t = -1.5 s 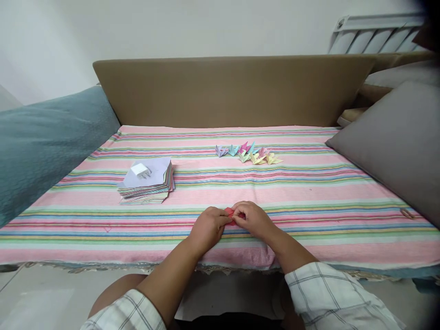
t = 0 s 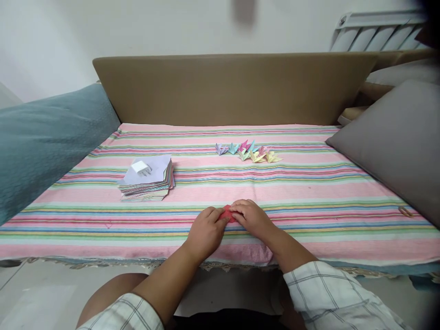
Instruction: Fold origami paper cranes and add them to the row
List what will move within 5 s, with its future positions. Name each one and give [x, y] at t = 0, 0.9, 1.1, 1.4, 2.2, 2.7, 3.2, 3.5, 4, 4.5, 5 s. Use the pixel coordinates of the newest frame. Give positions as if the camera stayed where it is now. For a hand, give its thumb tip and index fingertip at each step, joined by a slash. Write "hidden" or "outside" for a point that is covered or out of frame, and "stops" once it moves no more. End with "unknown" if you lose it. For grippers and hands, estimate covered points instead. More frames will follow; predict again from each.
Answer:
left hand: [224, 223]/[231, 218] [234, 243]/[231, 221] [234, 242]/[231, 222] [233, 242]/[232, 218] [232, 242]/[227, 222] [227, 226]/[227, 221] [226, 213]/[228, 213] [225, 209]/[226, 210] [218, 201]/[219, 195] [236, 246]/[235, 218] [236, 245]/[234, 218]
right hand: [233, 213]/[227, 211] [237, 213]/[230, 209] [251, 209]/[239, 206] [227, 234]/[220, 209] [234, 223]/[231, 206] [234, 218]/[230, 219] [233, 217]/[229, 212] [232, 209]/[229, 210] [239, 210]/[235, 210] [234, 211]/[237, 212] [233, 203]/[236, 213]

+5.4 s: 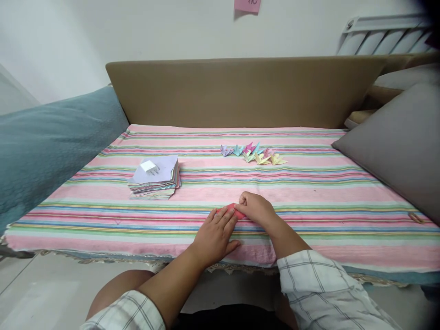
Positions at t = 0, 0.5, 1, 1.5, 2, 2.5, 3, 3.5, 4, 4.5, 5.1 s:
left hand: [240, 244]/[239, 218] [239, 243]/[240, 216] [235, 231]/[236, 217] [232, 219]/[232, 217] [232, 216]/[227, 221] [231, 213]/[227, 220] [231, 213]/[226, 220] [231, 213]/[228, 217] [229, 213]/[236, 213] stops
right hand: [238, 204]/[241, 205] [231, 249]/[231, 213] [241, 217]/[238, 218] [242, 216]/[241, 218] [241, 214]/[242, 218] [240, 210]/[243, 217] [239, 212]/[242, 217] [239, 212]/[242, 214] [238, 214]/[241, 211] [241, 214]/[241, 210] [244, 213]/[243, 211]

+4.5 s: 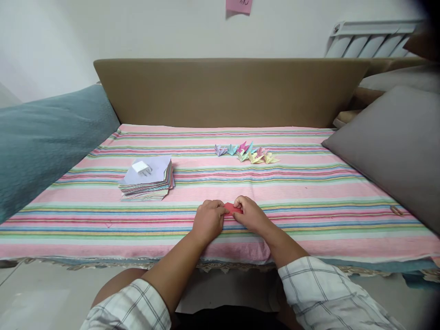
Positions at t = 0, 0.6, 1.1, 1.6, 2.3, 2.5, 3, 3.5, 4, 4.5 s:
left hand: [223, 212]/[230, 214] [223, 211]/[230, 212] [221, 217]/[231, 214] [211, 217]/[216, 218] [235, 242]/[237, 225] [236, 242]/[236, 219] [230, 228]/[231, 217] [222, 218]/[229, 215] [228, 220]/[225, 215] [226, 215]/[226, 215]
right hand: [236, 213]/[236, 209] [239, 212]/[237, 210] [235, 211]/[233, 208] [235, 211]/[229, 206] [235, 210]/[230, 206] [235, 210]/[231, 208] [239, 213]/[229, 212] [238, 218]/[230, 217] stops

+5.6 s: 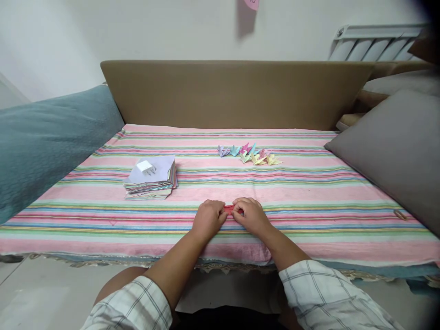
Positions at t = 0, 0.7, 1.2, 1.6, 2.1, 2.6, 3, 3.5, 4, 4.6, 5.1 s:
left hand: [225, 213]/[224, 217] [225, 210]/[230, 211] [225, 211]/[230, 210] [225, 210]/[230, 210] [225, 210]/[230, 210] [222, 210]/[231, 210] [220, 227]/[231, 214] [220, 226]/[229, 217] [219, 225]/[229, 216] [219, 226]/[229, 214] [211, 217]/[210, 218]
right hand: [235, 212]/[235, 214] [235, 211]/[234, 211] [238, 212]/[234, 209] [238, 210]/[233, 206] [234, 222]/[224, 208] [232, 224]/[226, 214] [232, 224]/[226, 213] [237, 219]/[232, 215] [246, 213]/[247, 216] [226, 238]/[224, 208] [226, 236]/[224, 208]

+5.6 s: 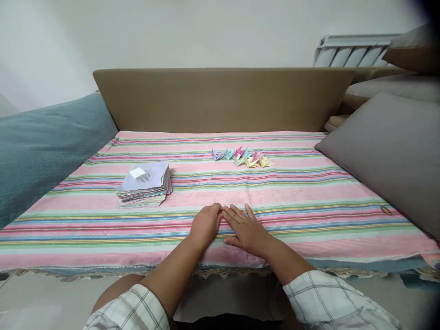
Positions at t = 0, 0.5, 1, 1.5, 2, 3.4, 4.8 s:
red origami paper: [222, 213] [231, 212] [226, 213] [225, 213] [222, 214] stops
left hand: [222, 214]/[222, 213] [224, 215]/[225, 218] [227, 218]/[226, 219] [223, 215]/[225, 216] [223, 215]/[224, 210] [219, 218]/[221, 219] [212, 225]/[216, 224]
right hand: [224, 242]/[221, 213] [239, 222]/[240, 208] [228, 217]/[227, 217] [225, 209]/[223, 208] [226, 211]/[225, 212] [228, 217]/[226, 220] [232, 219]/[227, 221]

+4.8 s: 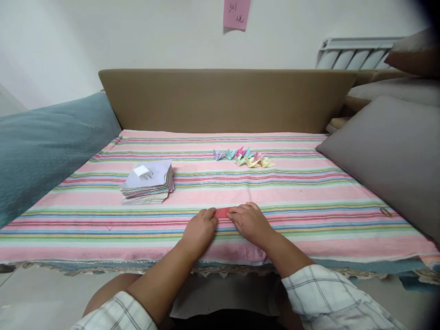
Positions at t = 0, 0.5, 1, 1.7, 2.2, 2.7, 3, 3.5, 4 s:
left hand: [213, 223]/[217, 222] [228, 231]/[229, 215] [227, 231]/[228, 216] [214, 222]/[215, 212] [212, 218]/[214, 217] [223, 217]/[220, 219] [222, 216]/[220, 217] [221, 213]/[221, 216] [216, 211]/[221, 208]
right hand: [233, 218]/[227, 219] [234, 222]/[226, 218] [237, 217]/[234, 215] [225, 233]/[222, 212] [225, 231]/[221, 215] [226, 218]/[226, 216] [226, 217]/[225, 215] [227, 214]/[227, 214] [228, 210]/[223, 206]

